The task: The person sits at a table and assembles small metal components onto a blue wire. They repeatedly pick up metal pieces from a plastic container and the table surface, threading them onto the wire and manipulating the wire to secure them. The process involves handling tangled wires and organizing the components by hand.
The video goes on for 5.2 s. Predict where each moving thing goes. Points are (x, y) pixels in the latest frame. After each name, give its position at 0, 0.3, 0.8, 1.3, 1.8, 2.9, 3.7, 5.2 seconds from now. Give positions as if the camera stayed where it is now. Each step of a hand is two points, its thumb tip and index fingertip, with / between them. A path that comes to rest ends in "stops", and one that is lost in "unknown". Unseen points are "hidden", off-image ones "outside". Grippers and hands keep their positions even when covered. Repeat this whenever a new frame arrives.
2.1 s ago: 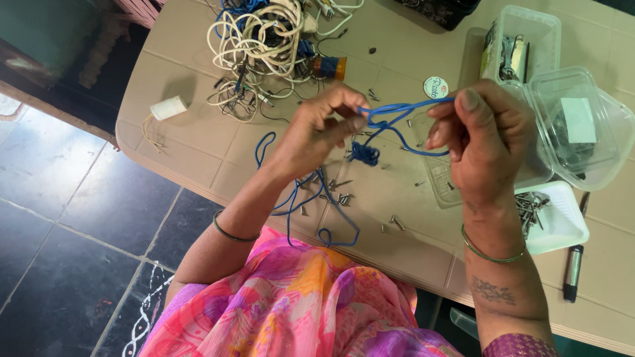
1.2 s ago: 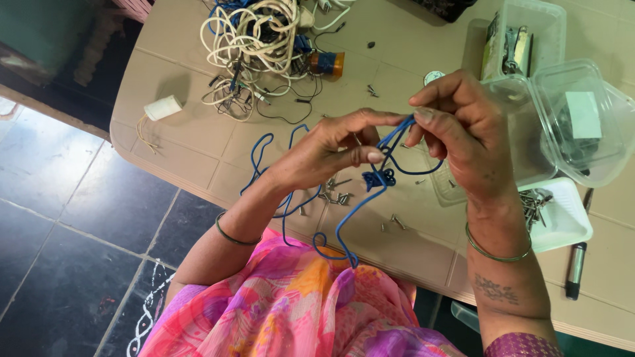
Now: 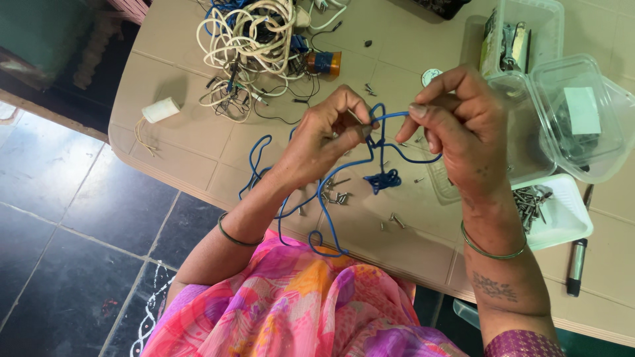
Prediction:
tangled blue wire: (377, 154) (370, 150) (367, 153) (367, 154) (362, 143) (360, 145) (363, 155) (362, 170)
left hand: (368, 132)/(365, 118) (357, 124)/(379, 109) (361, 126)/(372, 115) (374, 131)/(373, 109) (361, 125)/(359, 115) (368, 135)/(370, 97) (356, 118)/(364, 106) (358, 110)/(370, 94)
right hand: (418, 105)/(423, 101) (420, 105)/(428, 100) (420, 107)/(428, 103) (436, 98)/(444, 102) (569, 65)/(566, 75) (470, 77)/(457, 87) (534, 91)/(526, 44) (433, 104)/(445, 81)

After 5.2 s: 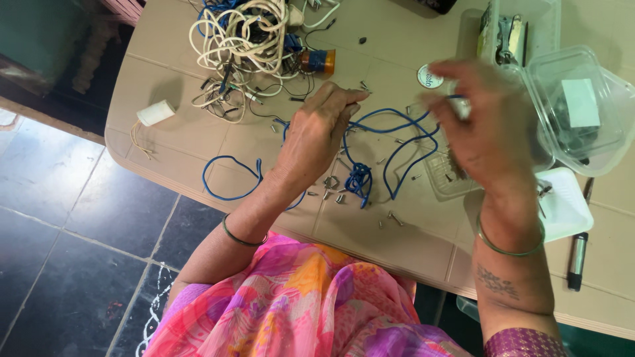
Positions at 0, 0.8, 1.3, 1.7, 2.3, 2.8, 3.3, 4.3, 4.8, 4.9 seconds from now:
tangled blue wire: (357, 169) (357, 176) (352, 168) (351, 160) (344, 139) (345, 153) (341, 167) (349, 168) (383, 112) (365, 118)
left hand: (351, 108)/(363, 91) (364, 112)/(374, 94) (353, 106)/(366, 84) (333, 101)/(351, 79) (294, 78)/(318, 54) (334, 89)/(344, 73) (342, 82)/(336, 84) (317, 74)/(329, 83) (280, 62)/(297, 71) (270, 59)/(288, 66)
right hand: (427, 100)/(438, 76) (361, 160)/(363, 143) (367, 135)/(367, 135) (430, 87)/(427, 97) (479, 60)/(472, 79) (501, 65)/(498, 102) (373, 127)/(381, 103) (417, 149)/(427, 141) outside/(612, 85) outside/(632, 85)

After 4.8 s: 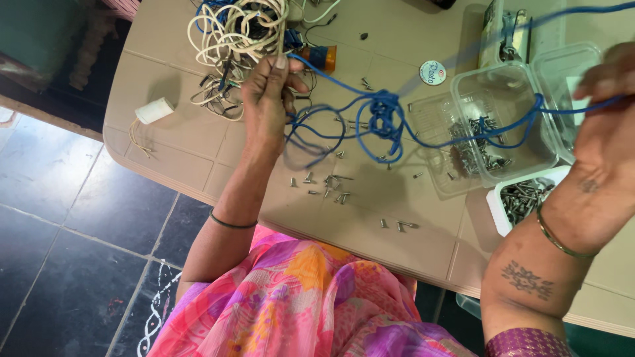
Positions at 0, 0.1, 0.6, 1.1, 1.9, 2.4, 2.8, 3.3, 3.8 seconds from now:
tangled blue wire: (383, 111) (365, 117) (366, 64) (357, 113) (352, 132) (338, 125) (341, 123) (360, 126) (382, 101)
left hand: (278, 60)/(297, 69) (269, 57)/(287, 64) (246, 51)/(267, 58) (281, 58)/(305, 68) (265, 57)/(300, 76) (256, 54)/(272, 73) (260, 54)/(283, 66) (255, 61)/(280, 76) (317, 106)/(338, 40)
right hand: outside/(616, 83) outside outside (526, 67)/(556, 32) (478, 46)/(466, 49) outside (570, 64)/(569, 32) (436, 100)/(420, 49) (412, 93)/(398, 82)

